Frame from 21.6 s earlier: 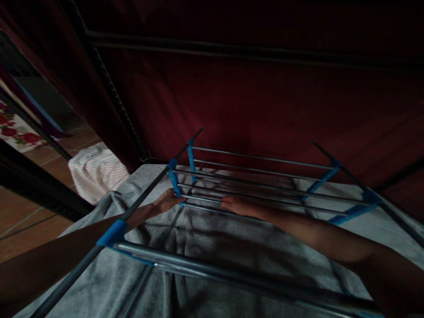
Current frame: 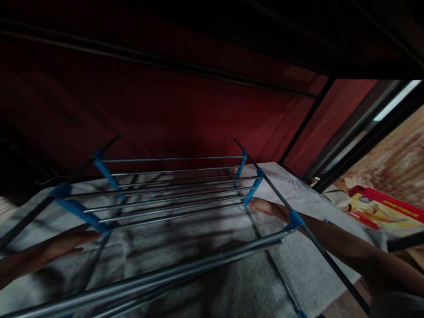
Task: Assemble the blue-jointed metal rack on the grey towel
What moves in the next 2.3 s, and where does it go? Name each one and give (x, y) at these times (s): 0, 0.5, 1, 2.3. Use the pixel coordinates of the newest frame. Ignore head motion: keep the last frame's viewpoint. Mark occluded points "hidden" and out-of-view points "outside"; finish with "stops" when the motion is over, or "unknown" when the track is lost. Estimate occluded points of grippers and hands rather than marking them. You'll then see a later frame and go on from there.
metal rack with blue joints: hidden (185, 241) (180, 251) (187, 252)

